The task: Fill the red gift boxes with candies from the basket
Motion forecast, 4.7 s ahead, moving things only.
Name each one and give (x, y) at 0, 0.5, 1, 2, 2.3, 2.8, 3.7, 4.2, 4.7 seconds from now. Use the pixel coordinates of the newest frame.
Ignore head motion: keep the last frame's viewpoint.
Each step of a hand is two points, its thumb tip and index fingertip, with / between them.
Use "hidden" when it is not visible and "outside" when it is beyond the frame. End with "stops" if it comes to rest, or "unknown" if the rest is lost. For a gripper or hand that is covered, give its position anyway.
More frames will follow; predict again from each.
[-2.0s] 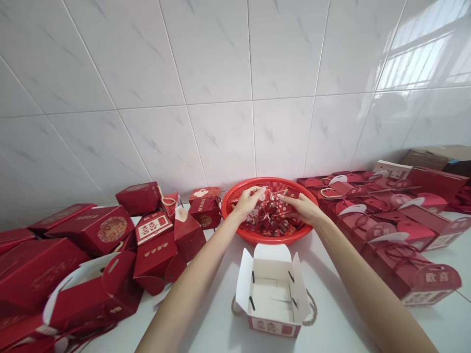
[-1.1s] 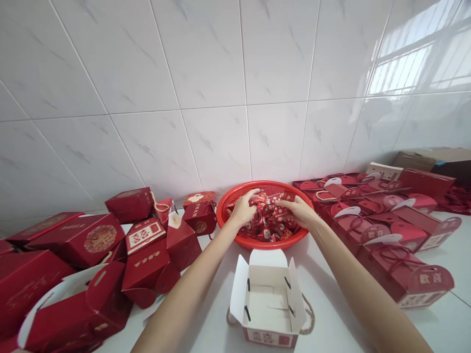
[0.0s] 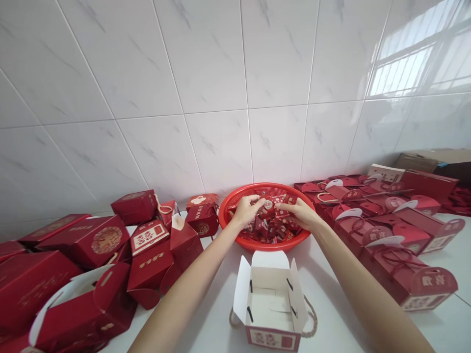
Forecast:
bunch of red wrapped candies: (283, 205) (282, 203) (295, 195) (295, 196) (294, 198) (287, 200) (293, 196) (298, 195) (299, 196)
left hand: (269, 197)/(264, 204) (271, 200)/(269, 200) (278, 219)/(278, 218) (266, 201)/(271, 206) (261, 196)/(266, 200) (261, 194)/(267, 197) (267, 200)/(273, 198) (271, 222)/(279, 216) (288, 214)/(290, 210)
right hand: (272, 205)/(275, 202) (273, 207)/(278, 203) (285, 193)/(290, 193) (289, 190)/(295, 191) (285, 192)/(291, 192) (278, 198)/(281, 196) (287, 188)/(293, 190) (298, 184)/(306, 189) (299, 184)/(307, 189)

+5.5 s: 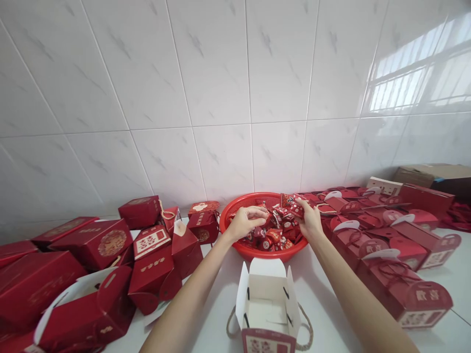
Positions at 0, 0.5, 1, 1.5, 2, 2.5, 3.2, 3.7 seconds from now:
red gift box with tan rope handles: (269, 313) (269, 313) (269, 313) (269, 313) (272, 315) (273, 318) (274, 321) (270, 318)
bunch of red wrapped candies: (295, 207) (294, 207) (293, 208) (293, 207) (287, 206) (269, 269) (261, 313) (258, 319)
small orange-red candy packet: hidden hidden (267, 221) (261, 267) (272, 324) (272, 324) hidden hidden
left hand: (266, 220)/(267, 218) (274, 236)/(278, 235) (275, 224)/(277, 219) (263, 260)/(273, 252) (248, 280)/(255, 276) unknown
right hand: (294, 197)/(301, 200) (292, 198)/(301, 200) (290, 198)/(299, 201) (290, 198)/(298, 200) (284, 199)/(291, 198) (273, 273)/(256, 269) (260, 275)/(258, 267) (261, 282)/(258, 277)

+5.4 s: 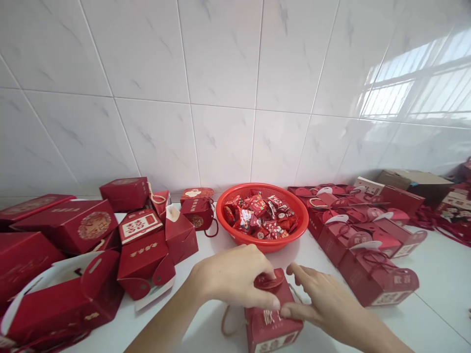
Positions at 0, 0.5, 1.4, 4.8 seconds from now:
red gift box with tan rope handles: (273, 316) (271, 309) (280, 319) (402, 237)
right hand: (278, 310)/(293, 294) (294, 303)/(300, 305) (292, 329)/(291, 310) unknown

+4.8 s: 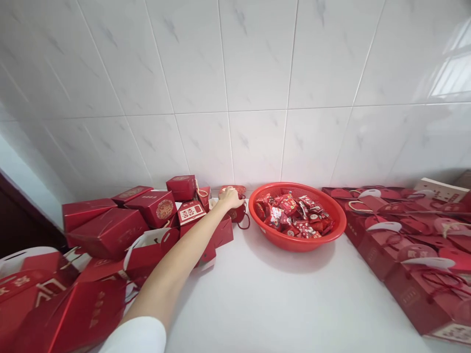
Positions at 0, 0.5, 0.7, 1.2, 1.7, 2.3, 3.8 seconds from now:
red gift box with red cord handles: (235, 209) (226, 193) (255, 208) (284, 285) (280, 293) (285, 290) (271, 284)
left hand: (246, 205)/(239, 198) (234, 184)/(228, 176) (253, 201)/(253, 185) (284, 272)/(276, 256) (285, 280)/(283, 275) (263, 289)/(278, 280) (269, 243)/(266, 248)

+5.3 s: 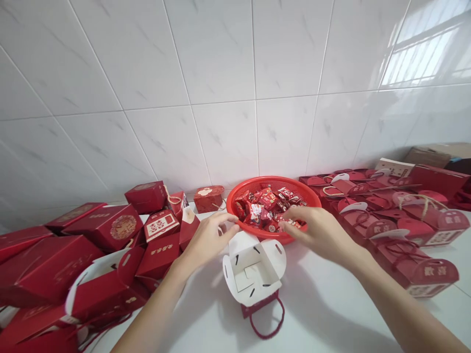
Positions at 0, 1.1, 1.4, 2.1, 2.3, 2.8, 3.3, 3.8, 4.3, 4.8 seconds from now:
left hand: (239, 224)/(241, 222) (259, 219)/(262, 211) (264, 199)/(266, 202) (252, 197)/(263, 194) (263, 212)/(270, 211) (268, 228)/(268, 216) (259, 206)/(262, 199) (263, 224)/(270, 215) (274, 201)/(268, 208) (272, 219)/(276, 220)
right hand: (281, 223)/(282, 227) (277, 233)/(275, 220) (281, 212)/(280, 212) (284, 201)/(282, 203) (286, 199)/(284, 198) (284, 195)/(281, 191) (277, 226)/(266, 218) (278, 211)/(279, 212) (284, 196)/(281, 193) (283, 189)/(291, 188)

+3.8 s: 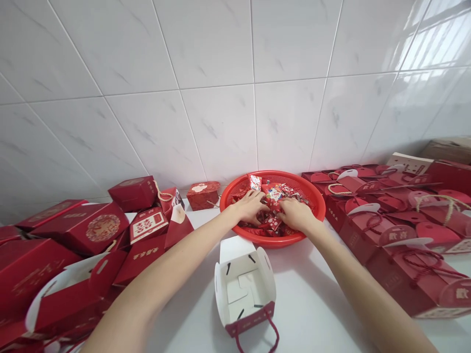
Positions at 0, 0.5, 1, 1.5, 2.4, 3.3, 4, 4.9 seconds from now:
bunch of red wrapped candies: hidden (283, 194) (289, 187) (292, 186) (292, 188) stops
left hand: (261, 226)/(269, 216) (274, 201)/(267, 208) (271, 221)/(275, 222) (280, 226)/(281, 224) (282, 228)/(285, 217) (286, 237)/(284, 229) unknown
right hand: (278, 212)/(279, 212) (285, 195)/(282, 192) (284, 188)/(293, 187) stops

